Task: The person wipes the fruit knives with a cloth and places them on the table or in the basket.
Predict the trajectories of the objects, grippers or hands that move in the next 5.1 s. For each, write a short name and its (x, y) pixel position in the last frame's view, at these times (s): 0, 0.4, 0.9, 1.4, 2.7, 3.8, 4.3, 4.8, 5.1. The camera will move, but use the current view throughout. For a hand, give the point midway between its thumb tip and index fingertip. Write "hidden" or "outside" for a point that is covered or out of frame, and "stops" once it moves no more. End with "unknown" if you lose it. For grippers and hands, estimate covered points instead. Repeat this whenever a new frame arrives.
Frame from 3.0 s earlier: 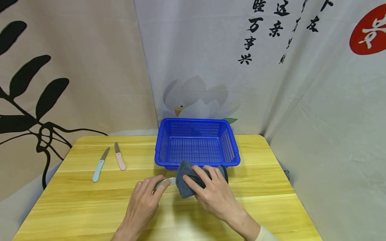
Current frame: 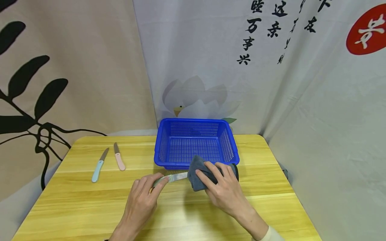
green-handled fruit knife: (171, 178) (172, 175) (172, 167) (176, 156) (187, 139) (186, 154) stops
dark gray cloth: (207, 173) (218, 172) (226, 177) (230, 181) (230, 185) (228, 185) (224, 185) (220, 185) (216, 184)
left hand: (161, 180) (156, 179) (161, 170) (165, 159) (180, 141) (177, 139) (162, 145) (144, 157) (133, 161)
right hand: (197, 178) (208, 176) (217, 180) (222, 183) (223, 185) (220, 186) (218, 186) (213, 187) (210, 186)

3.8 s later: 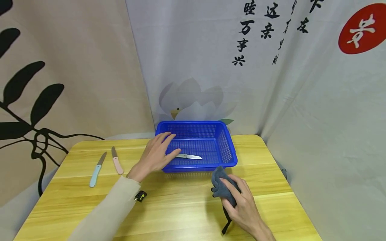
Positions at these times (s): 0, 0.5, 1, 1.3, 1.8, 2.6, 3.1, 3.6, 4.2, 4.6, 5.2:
dark gray cloth: (226, 186) (222, 186) (217, 186) (213, 186) (200, 184) (191, 187) (191, 188) (191, 188) (192, 189) (193, 188) (197, 185)
left hand: (174, 141) (159, 147) (141, 160) (130, 164) (120, 166) (119, 160) (116, 161) (112, 162) (112, 166) (112, 167) (106, 160)
right hand: (218, 187) (215, 188) (210, 188) (207, 188) (194, 186) (184, 191) (184, 192) (184, 192) (185, 192) (186, 192) (190, 188)

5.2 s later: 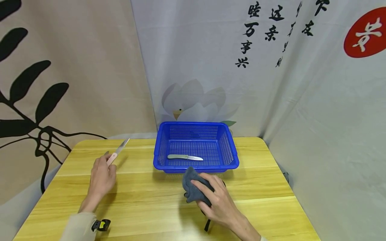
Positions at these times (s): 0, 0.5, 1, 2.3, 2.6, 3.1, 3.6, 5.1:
pink-handled fruit knife: (115, 155) (128, 155) (153, 164) (177, 178) stops
dark gray cloth: (198, 186) (200, 181) (202, 177) (199, 178) (201, 177) (207, 174) (215, 170) (209, 174)
left hand: (108, 159) (122, 159) (146, 168) (172, 177) (170, 178) stops
right hand: (191, 189) (195, 184) (195, 180) (187, 182) (191, 180) (196, 177) (203, 174) (197, 177)

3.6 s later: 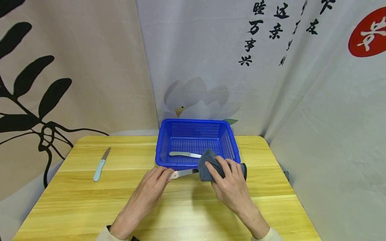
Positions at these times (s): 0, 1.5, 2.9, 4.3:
dark gray cloth: (217, 167) (211, 172) (202, 177) (211, 173)
right hand: (205, 171) (199, 174) (189, 180) (199, 176)

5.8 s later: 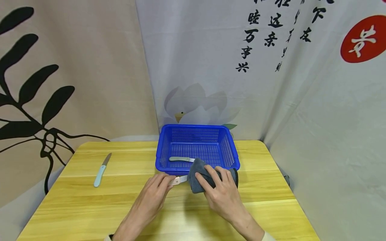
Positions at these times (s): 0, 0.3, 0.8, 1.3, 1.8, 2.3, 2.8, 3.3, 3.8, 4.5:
dark gray cloth: (208, 177) (210, 175) (216, 171) (197, 181) (203, 178) (208, 176) (215, 173) (200, 181) (201, 179) (208, 176)
right hand: (197, 179) (199, 178) (204, 173) (185, 185) (191, 181) (196, 179) (203, 175) (189, 185) (190, 183) (197, 180)

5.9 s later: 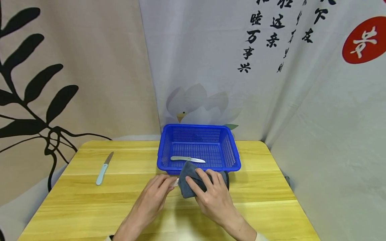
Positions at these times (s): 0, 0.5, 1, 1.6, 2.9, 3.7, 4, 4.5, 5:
pink-handled fruit knife: (177, 182) (179, 181) (177, 178) (173, 176) (177, 194) (183, 186) (184, 185) (182, 183) (174, 194)
dark gray cloth: (199, 180) (206, 177) (213, 173) (217, 173) (199, 187) (207, 178) (210, 174) (210, 175) (197, 188)
left hand: (172, 182) (171, 182) (168, 180) (166, 180) (176, 187) stops
right hand: (187, 184) (194, 179) (201, 176) (205, 175) (186, 192) (194, 182) (198, 178) (197, 180) (185, 193)

